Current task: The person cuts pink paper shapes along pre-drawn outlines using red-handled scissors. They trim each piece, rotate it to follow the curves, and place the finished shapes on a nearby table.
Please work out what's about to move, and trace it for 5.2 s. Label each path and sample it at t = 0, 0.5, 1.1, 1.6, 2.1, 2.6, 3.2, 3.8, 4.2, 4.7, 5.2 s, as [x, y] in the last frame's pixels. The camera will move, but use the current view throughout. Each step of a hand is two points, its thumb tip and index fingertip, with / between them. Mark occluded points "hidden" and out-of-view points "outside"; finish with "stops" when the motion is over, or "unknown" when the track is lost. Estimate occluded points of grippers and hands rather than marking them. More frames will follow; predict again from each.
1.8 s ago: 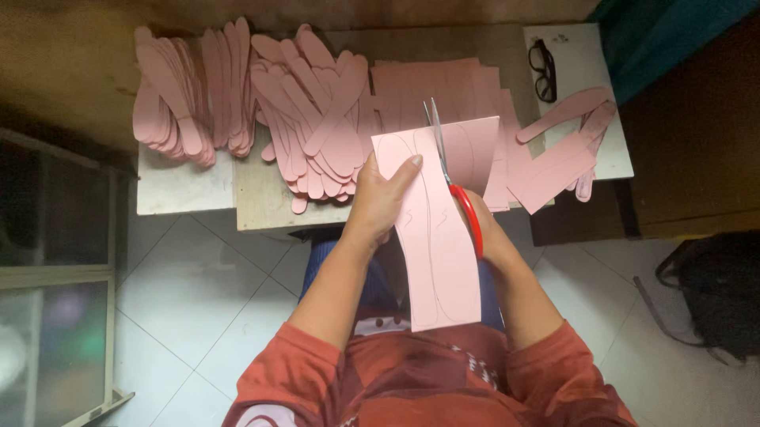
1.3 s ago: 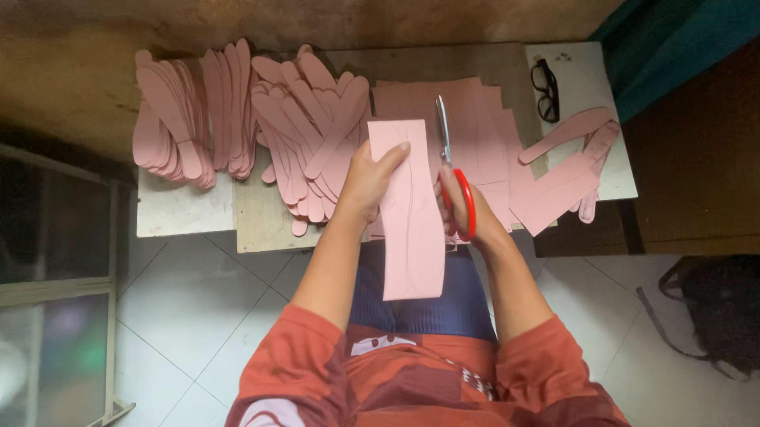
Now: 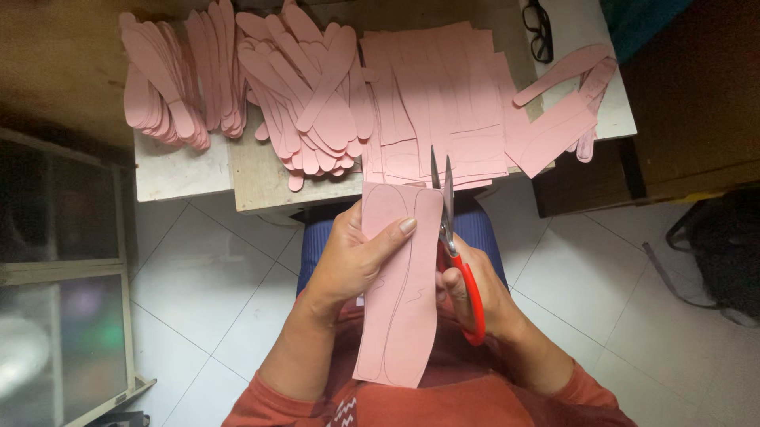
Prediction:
red-handled scissors: [450, 243] [491, 289] [491, 296] [489, 303] [501, 310] [480, 277] [471, 284] [472, 285] [459, 290] [452, 290] [445, 294]
pink paper piece with drawn outline: [399, 286] [415, 316] [418, 323] [411, 327] [399, 330] [362, 257] [354, 251] [355, 209] [355, 194] [352, 197] [353, 183]
left hand: [410, 222]/[415, 204] [439, 263]/[443, 241] [447, 279]/[452, 258] [441, 282]/[445, 265] [433, 290]/[436, 271] [442, 266]/[443, 247] [434, 253]/[442, 244] [426, 236]/[427, 224] [429, 248]/[404, 222] [423, 251]/[403, 226] [414, 253]/[398, 227]
right hand: [451, 275]/[415, 232] [494, 324]/[472, 300] [494, 340]/[463, 271] [493, 336]/[477, 312] [501, 337]/[512, 331] [485, 300]/[457, 303] [476, 312]/[435, 271] [473, 307]/[463, 305] [461, 319]/[428, 281] [452, 313]/[426, 288] [443, 325]/[427, 295]

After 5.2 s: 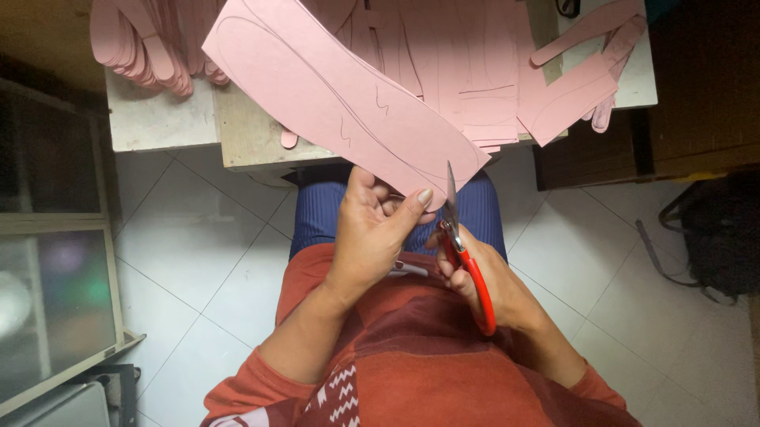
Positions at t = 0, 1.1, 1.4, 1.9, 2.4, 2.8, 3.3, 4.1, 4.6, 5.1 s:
red-handled scissors: [458, 244] [438, 258] [433, 260] [425, 258] [430, 263] [437, 257] [445, 255] [439, 258] [439, 263] [445, 269]
pink paper piece with drawn outline: [348, 102] [351, 107] [351, 111] [350, 112] [376, 124] [368, 120] [250, 145] [322, 122] [360, 132] [394, 148]
left hand: [421, 194]/[403, 163] [395, 211]/[384, 166] [388, 213]/[381, 168] [372, 188]/[365, 159] [390, 201]/[383, 165] [390, 204]/[387, 174] [354, 173]/[321, 154] [368, 198]/[368, 175] [378, 205]/[364, 172] [409, 231]/[393, 182]
right hand: [457, 279]/[433, 247] [427, 276]/[438, 280] [424, 276]/[435, 281] [415, 271]/[426, 283] [419, 275]/[430, 288] [425, 265]/[436, 279] [440, 276]/[437, 268] [445, 282]/[433, 285] [443, 286]/[435, 288] [432, 284]/[430, 281]

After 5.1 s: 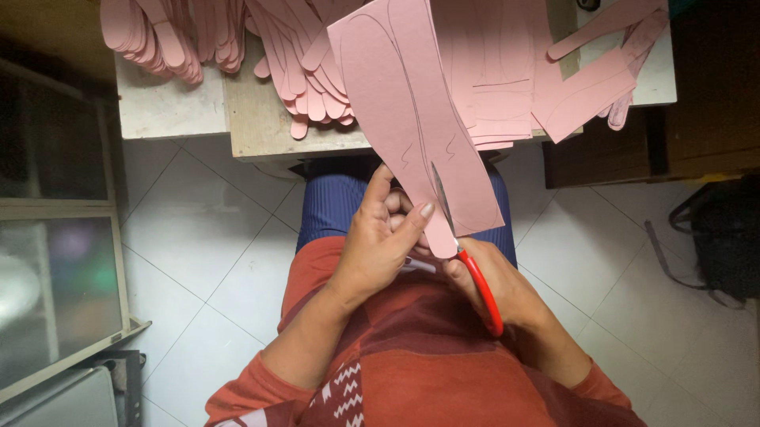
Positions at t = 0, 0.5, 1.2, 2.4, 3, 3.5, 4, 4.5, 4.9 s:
red-handled scissors: [460, 249] [463, 251] [464, 252] [463, 242] [460, 252] [459, 277] [465, 279] [446, 248] [443, 235]
pink paper piece with drawn outline: [414, 122] [418, 127] [417, 136] [410, 142] [398, 147] [391, 150] [385, 161] [375, 169] [392, 185]
left hand: [426, 207]/[411, 158] [429, 206]/[418, 163] [415, 183]/[412, 165] [406, 179]/[400, 159] [401, 187]/[397, 170] [392, 186]/[388, 166] [368, 161]/[359, 143] [357, 169]/[353, 153] [380, 185]/[375, 166]
right hand: [447, 263]/[443, 262] [455, 272]/[458, 272] [455, 265]/[463, 275] [463, 267]/[456, 272] [429, 255]/[404, 221] [435, 259]/[413, 227] [430, 263]/[433, 271] [439, 271]/[427, 266] [431, 270]/[411, 238]

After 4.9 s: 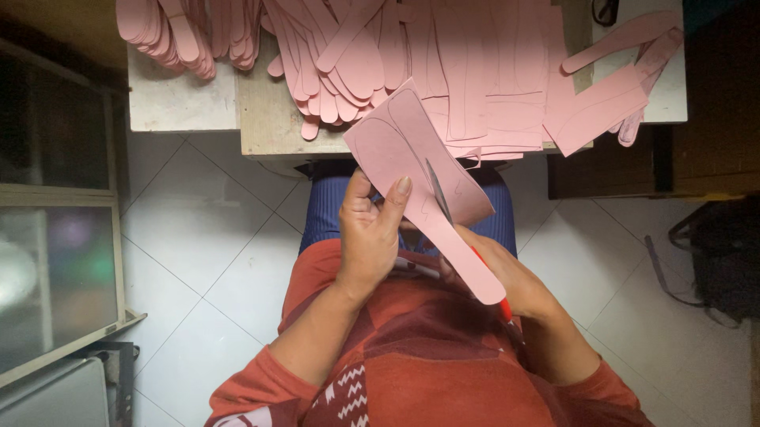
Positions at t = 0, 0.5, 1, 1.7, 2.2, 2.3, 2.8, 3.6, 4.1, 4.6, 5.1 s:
red-handled scissors: [464, 237] [453, 218] [451, 214] [452, 220] [469, 230] [470, 217] [495, 150] [468, 120] [472, 84] [466, 76] [472, 31]
pink paper piece with drawn outline: [417, 184] [427, 192] [427, 191] [420, 190] [412, 166] [429, 169] [474, 122] [438, 88] [446, 82] [442, 76] [441, 67]
left hand: [405, 182]/[400, 164] [410, 188]/[406, 175] [412, 188]/[408, 176] [397, 175]/[398, 159] [397, 154]/[382, 133] [415, 155]/[403, 132] [463, 99]/[452, 72] [424, 34]/[417, 14] [450, 8]/outside outside outside
right hand: [451, 271]/[430, 239] [450, 276]/[447, 262] [447, 271]/[441, 258] [449, 261]/[453, 266] [474, 247]/[462, 263] [477, 236]/[455, 230] [491, 156]/[465, 160] [465, 124]/[471, 157] [465, 91]/[456, 110] [463, 79]/[458, 124] [471, 14]/[454, 77]

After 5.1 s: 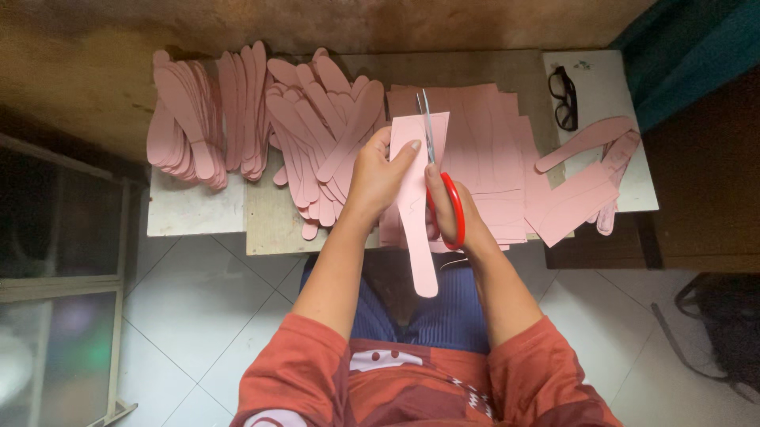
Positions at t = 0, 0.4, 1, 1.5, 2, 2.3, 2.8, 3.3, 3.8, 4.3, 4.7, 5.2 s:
red-handled scissors: [436, 174] [443, 183] [435, 319] [447, 358] [462, 357] [465, 354] [486, 371] [482, 373] [484, 381] [490, 395] [508, 361] [491, 360]
pink paper piece with drawn outline: [413, 199] [402, 208] [402, 339] [407, 379] [424, 383] [414, 387] [429, 410] [399, 403] [396, 413] [378, 412] [378, 313] [367, 310]
left hand: [416, 145]/[413, 136] [401, 145]/[399, 131] [404, 268]/[397, 238] [412, 299]/[407, 271] [431, 303]/[427, 273] [434, 310]/[431, 286] [462, 341]/[462, 313] [443, 340]/[447, 309] [443, 357]/[452, 325] [432, 373]/[446, 338] [439, 321]/[453, 302] [461, 312]/[467, 313]
right hand: [432, 165]/[425, 204] [437, 185]/[425, 204] [431, 347]/[414, 333] [441, 406]/[423, 350] [454, 381]/[443, 371] [461, 374]/[446, 368] [483, 403]/[444, 335] [483, 395]/[461, 387] [487, 419]/[451, 367] outside/[481, 410] [526, 380]/[465, 380] [492, 393]/[447, 332]

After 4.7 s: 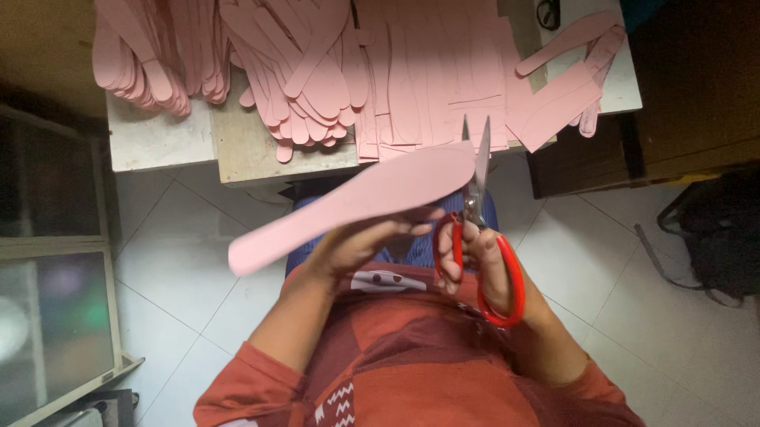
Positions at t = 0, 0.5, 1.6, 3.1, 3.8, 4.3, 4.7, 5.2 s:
red-handled scissors: [476, 225] [461, 226] [456, 237] [450, 238] [448, 235] [464, 210] [547, 181] [495, 181]
pink paper piece with drawn outline: [359, 202] [348, 197] [318, 170] [333, 121] [358, 129] [391, 139] [451, 225] [351, 199]
left hand: [414, 200]/[427, 188] [432, 189]/[439, 194] [409, 190]/[415, 184] [406, 188]/[392, 163] [416, 200]/[405, 175] [432, 213]/[428, 179] [389, 261]/[400, 243] [438, 207]/[434, 177]
right hand: [490, 233]/[441, 252] [459, 243]/[423, 215] [457, 250]/[449, 266] [437, 244]/[448, 261] [435, 240]/[445, 259] [451, 217]/[446, 235] [485, 194]/[491, 196] [455, 183]/[449, 190]

